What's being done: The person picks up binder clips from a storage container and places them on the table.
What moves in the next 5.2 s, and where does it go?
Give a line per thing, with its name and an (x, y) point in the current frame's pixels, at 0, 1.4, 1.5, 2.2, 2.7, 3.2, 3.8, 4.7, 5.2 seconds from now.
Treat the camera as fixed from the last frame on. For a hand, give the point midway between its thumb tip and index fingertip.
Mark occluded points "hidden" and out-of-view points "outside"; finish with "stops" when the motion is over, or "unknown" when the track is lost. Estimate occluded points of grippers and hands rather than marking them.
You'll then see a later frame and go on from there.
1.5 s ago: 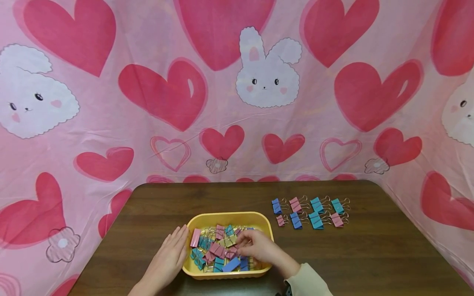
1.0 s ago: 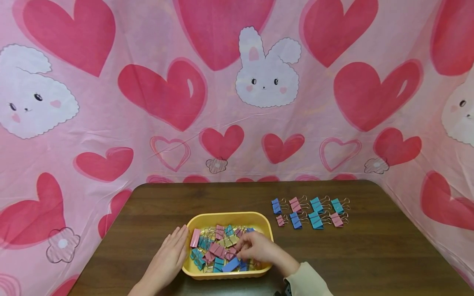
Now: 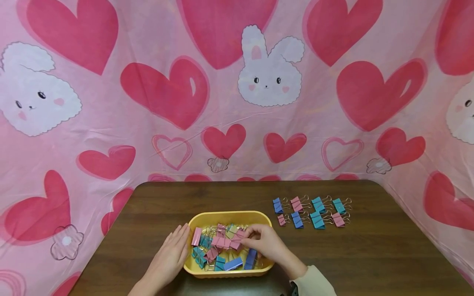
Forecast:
large pink binder clip: (237, 239) (261, 214) (269, 210) (306, 198) (340, 203) (361, 214) (359, 221) stops
right hand: (242, 245) (277, 207) (285, 203) (328, 195) (364, 200) (383, 210) (376, 214) (380, 203) (349, 184)

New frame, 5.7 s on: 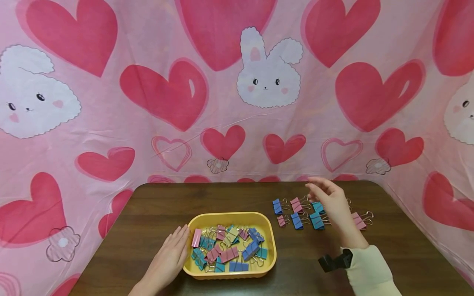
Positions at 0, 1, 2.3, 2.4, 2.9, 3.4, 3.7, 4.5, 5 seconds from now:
large blue binder clip: (238, 267) (238, 267) (238, 267) (238, 267) (239, 267) (241, 253) (251, 239) (281, 224) (284, 232)
right hand: (309, 183) (242, 236) (238, 262) (238, 262) (240, 258) (247, 241) (259, 228) (295, 220) (296, 228)

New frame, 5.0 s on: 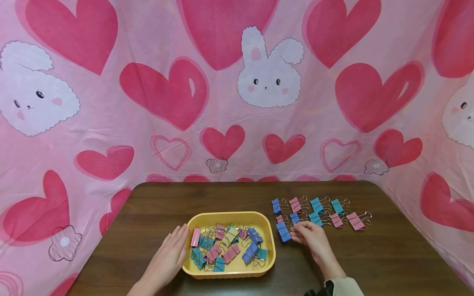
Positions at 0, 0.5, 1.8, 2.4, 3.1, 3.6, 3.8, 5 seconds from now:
right hand: (295, 228) (297, 231) (283, 218) (244, 230) (227, 239) (225, 243) (225, 245) (232, 244)

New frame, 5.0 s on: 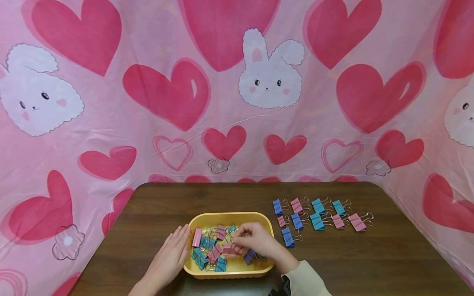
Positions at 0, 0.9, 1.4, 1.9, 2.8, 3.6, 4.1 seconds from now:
large pink binder clip: (233, 249) (282, 218) (306, 223) (306, 234) stops
right hand: (233, 244) (295, 213) (320, 220) (319, 229) (323, 228) (297, 209) (263, 219)

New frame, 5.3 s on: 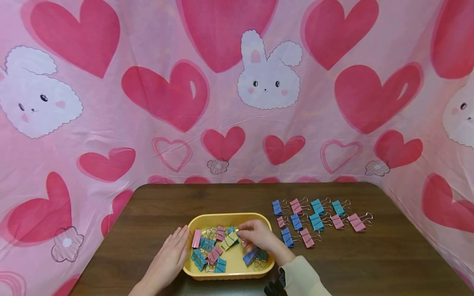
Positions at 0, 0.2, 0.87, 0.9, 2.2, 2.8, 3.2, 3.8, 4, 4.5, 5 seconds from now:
large teal binder clip: (232, 232) (234, 237) (234, 240) (234, 240) (262, 221) (283, 216) (300, 218) (326, 229) (327, 235) stops
right hand: (237, 235) (236, 234) (241, 229) (241, 229) (274, 213) (298, 209) (317, 211) (340, 222) (341, 227) (340, 231) (348, 219)

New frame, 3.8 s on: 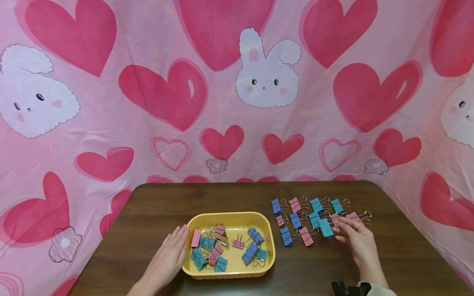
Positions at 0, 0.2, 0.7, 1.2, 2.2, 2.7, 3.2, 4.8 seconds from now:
right hand: (339, 220) (341, 226) (340, 229) (347, 218) (268, 217) (235, 231) (221, 235) (222, 241)

